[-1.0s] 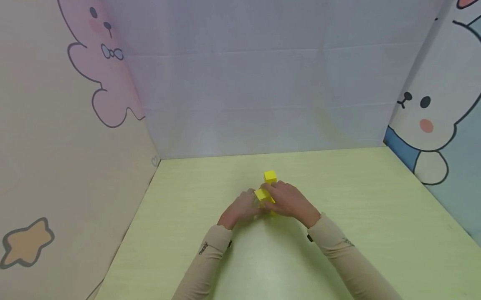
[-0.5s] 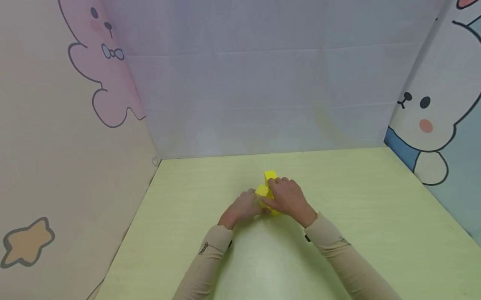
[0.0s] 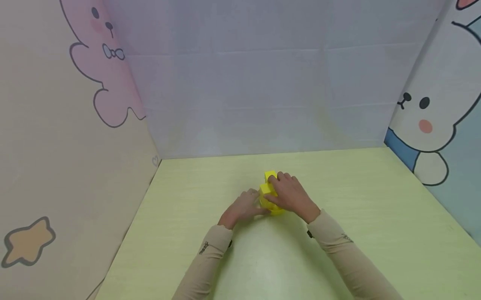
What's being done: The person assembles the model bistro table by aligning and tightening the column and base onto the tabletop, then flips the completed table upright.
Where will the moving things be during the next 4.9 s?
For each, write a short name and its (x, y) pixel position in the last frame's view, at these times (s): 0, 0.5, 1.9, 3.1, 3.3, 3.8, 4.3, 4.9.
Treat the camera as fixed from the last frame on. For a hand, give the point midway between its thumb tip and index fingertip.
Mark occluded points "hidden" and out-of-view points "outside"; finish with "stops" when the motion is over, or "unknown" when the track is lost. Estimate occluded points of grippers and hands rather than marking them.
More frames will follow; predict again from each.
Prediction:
right hand: (267, 191) (271, 191) (273, 198) (263, 199) (263, 199) (263, 199) (296, 186) (287, 210)

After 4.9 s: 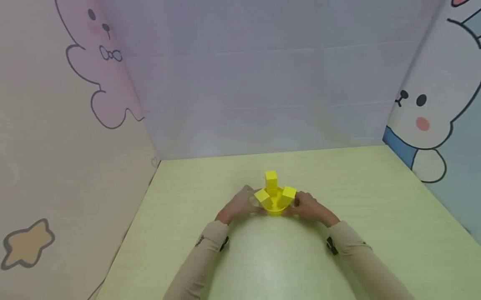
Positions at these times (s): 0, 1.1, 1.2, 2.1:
yellow block table leg: (263, 198) (265, 182) (266, 181) hidden
right hand: (285, 208) (292, 204) (293, 201) (289, 196)

